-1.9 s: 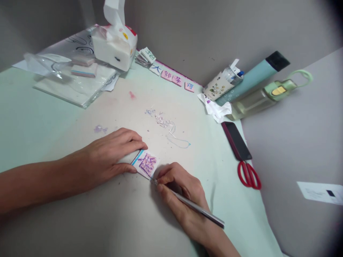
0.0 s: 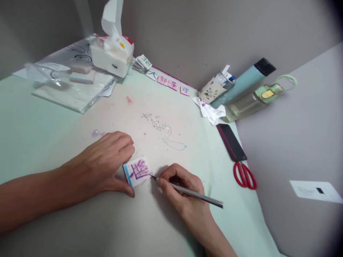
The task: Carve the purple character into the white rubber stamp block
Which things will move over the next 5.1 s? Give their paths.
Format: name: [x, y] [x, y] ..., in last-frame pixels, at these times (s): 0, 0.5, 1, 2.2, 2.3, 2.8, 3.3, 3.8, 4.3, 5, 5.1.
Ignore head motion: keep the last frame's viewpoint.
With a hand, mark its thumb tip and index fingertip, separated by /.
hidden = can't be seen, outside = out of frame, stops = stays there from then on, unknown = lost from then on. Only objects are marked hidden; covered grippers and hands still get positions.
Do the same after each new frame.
silver craft knife: [187, 191] [187, 196] [186, 194] [183, 194] [182, 196] [180, 199] [178, 201] [177, 205] [181, 198] [176, 206] [176, 206]
left hand: [136, 193]/[121, 166] [133, 185]/[149, 166] [135, 184]/[141, 168] [130, 182]/[141, 164] [130, 182]/[142, 163] [132, 181]/[141, 165] [132, 181]/[141, 164] [134, 179]/[140, 165] stops
right hand: [160, 179]/[165, 187] [161, 181]/[166, 190] [157, 174]/[158, 172] [159, 177]/[164, 183] [158, 179]/[162, 184] [156, 180]/[159, 186] [155, 181]/[158, 188] [154, 184]/[157, 193] [158, 178]/[161, 185] [153, 185]/[155, 194] [153, 186]/[155, 194]

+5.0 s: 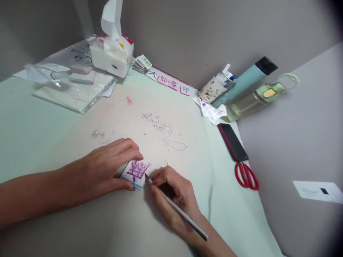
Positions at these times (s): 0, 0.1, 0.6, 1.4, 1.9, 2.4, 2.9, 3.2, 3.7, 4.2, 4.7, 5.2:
white rubber stamp block with purple character and blue stripe: [137, 172] [137, 172] [136, 172] [138, 164] [139, 164] [138, 164] [138, 166] [138, 166] [137, 162] [136, 164] stops
silver craft knife: [176, 207] [176, 208] [176, 210] [185, 205] [185, 188] [181, 210] [188, 195] [184, 186] [182, 207] [160, 211] [152, 189] [168, 211]
left hand: [134, 179]/[140, 165] [134, 179]/[140, 165] [133, 180]/[140, 165] [138, 174]/[136, 155] [137, 174]/[133, 153] [139, 176]/[134, 155] [139, 180]/[134, 157] [141, 180]/[134, 156] [139, 174]/[133, 154] [137, 173]/[133, 159] [137, 174]/[132, 161] [137, 172]/[136, 160]
right hand: [153, 186]/[156, 195] [153, 187]/[155, 196] [151, 192]/[153, 199] [159, 183]/[161, 188] [166, 181]/[170, 182] [158, 190]/[157, 194] [164, 185]/[169, 187] [168, 183]/[173, 182] [157, 187]/[156, 189] [155, 194]/[142, 192] [155, 199]/[144, 194] [164, 194]/[153, 198]

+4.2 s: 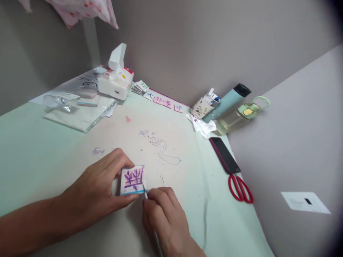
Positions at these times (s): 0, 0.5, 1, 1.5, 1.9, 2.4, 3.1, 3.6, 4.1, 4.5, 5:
white rubber stamp block with purple character and blue stripe: [132, 179] [132, 181] [132, 181] [133, 184] [134, 185] [136, 193] [137, 197] [136, 201] [137, 202] [137, 201] [136, 199]
silver craft knife: [154, 226] [147, 203] [161, 225] [160, 226] [164, 225] [168, 223] [184, 215] [176, 214] [176, 216] [174, 211] [170, 211]
left hand: [134, 188]/[130, 174] [133, 189]/[129, 176] [133, 188]/[133, 175] [133, 192]/[134, 177] [133, 197]/[131, 175] [134, 203]/[133, 181] [133, 207]/[138, 190] [133, 214]/[139, 197] [136, 214]/[137, 196] [134, 214]/[140, 198] [131, 205]/[139, 197]
right hand: [150, 209]/[138, 207] [149, 213]/[139, 209] [158, 208]/[147, 213] [157, 208]/[143, 209] [159, 209]/[146, 212] [160, 204]/[150, 207] [164, 189]/[155, 183] [155, 191]/[153, 194] [151, 196]/[153, 191] [150, 197]/[153, 191] [155, 192]/[151, 190]

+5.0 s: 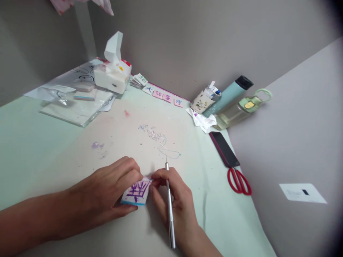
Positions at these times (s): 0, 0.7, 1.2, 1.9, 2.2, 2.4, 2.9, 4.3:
white rubber stamp block with purple character and blue stripe: [137, 191] [137, 184] stops
silver craft knife: [170, 202] [182, 199] [174, 193] [182, 191] [183, 194] [181, 196] [181, 196] [179, 199]
left hand: [131, 197]/[139, 189] [137, 195]/[138, 175] [128, 192]/[149, 170] [133, 192]/[142, 176] stops
right hand: [155, 185]/[151, 183] [163, 178]/[161, 179] [154, 178]/[156, 174] [161, 178]/[158, 185] [157, 180]/[160, 189] [156, 182]/[159, 190] [157, 182]/[158, 191] [156, 182]/[159, 193]

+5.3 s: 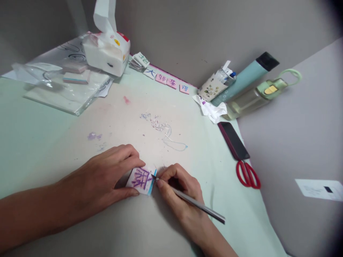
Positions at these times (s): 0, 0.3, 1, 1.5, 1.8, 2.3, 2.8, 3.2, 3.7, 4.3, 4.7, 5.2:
silver craft knife: [188, 198] [188, 192] [187, 190] [187, 190] [187, 190] [187, 192] [187, 194] [185, 193] [185, 195] [184, 204] [182, 195] [181, 200]
left hand: [135, 184]/[143, 171] [135, 184]/[143, 171] [136, 184]/[143, 171] [135, 184]/[142, 171] [135, 183]/[143, 171] [135, 182]/[142, 171] [134, 181]/[141, 171] [136, 189]/[138, 170] [133, 182]/[150, 167] [138, 184]/[146, 168] [132, 185]/[139, 171] [141, 193]/[131, 174]

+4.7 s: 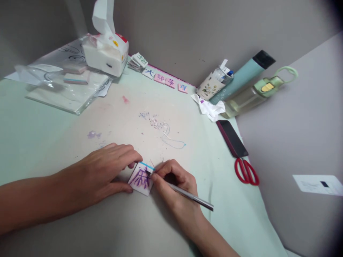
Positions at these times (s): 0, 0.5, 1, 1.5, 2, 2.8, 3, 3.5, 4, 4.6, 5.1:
white rubber stamp block with purple character and blue stripe: [141, 178] [144, 175] [144, 175] [144, 175] [146, 174] [148, 174] [147, 172] [153, 170] [150, 171] [152, 184] [146, 172]
silver craft knife: [180, 191] [179, 195] [178, 192] [178, 195] [203, 188] [156, 185] [158, 183] [171, 191] [175, 197] [170, 213] [159, 228]
left hand: [131, 182]/[138, 168] [140, 189]/[131, 172] [137, 168]/[146, 171] [141, 171]/[143, 175] [136, 170]/[139, 174] [134, 168]/[131, 179] [131, 165]/[127, 172] [134, 157]/[133, 163] [140, 164]/[144, 163] [154, 190]/[152, 182] [156, 208]/[150, 200]
right hand: [154, 175]/[159, 184] [151, 177]/[156, 185] [151, 177]/[156, 185] [150, 179]/[156, 186] [169, 164]/[164, 164] [146, 179]/[147, 173] [148, 178]/[149, 171] [152, 178]/[163, 165] [154, 182]/[164, 166] [161, 200]/[163, 205] [159, 212]/[146, 222]

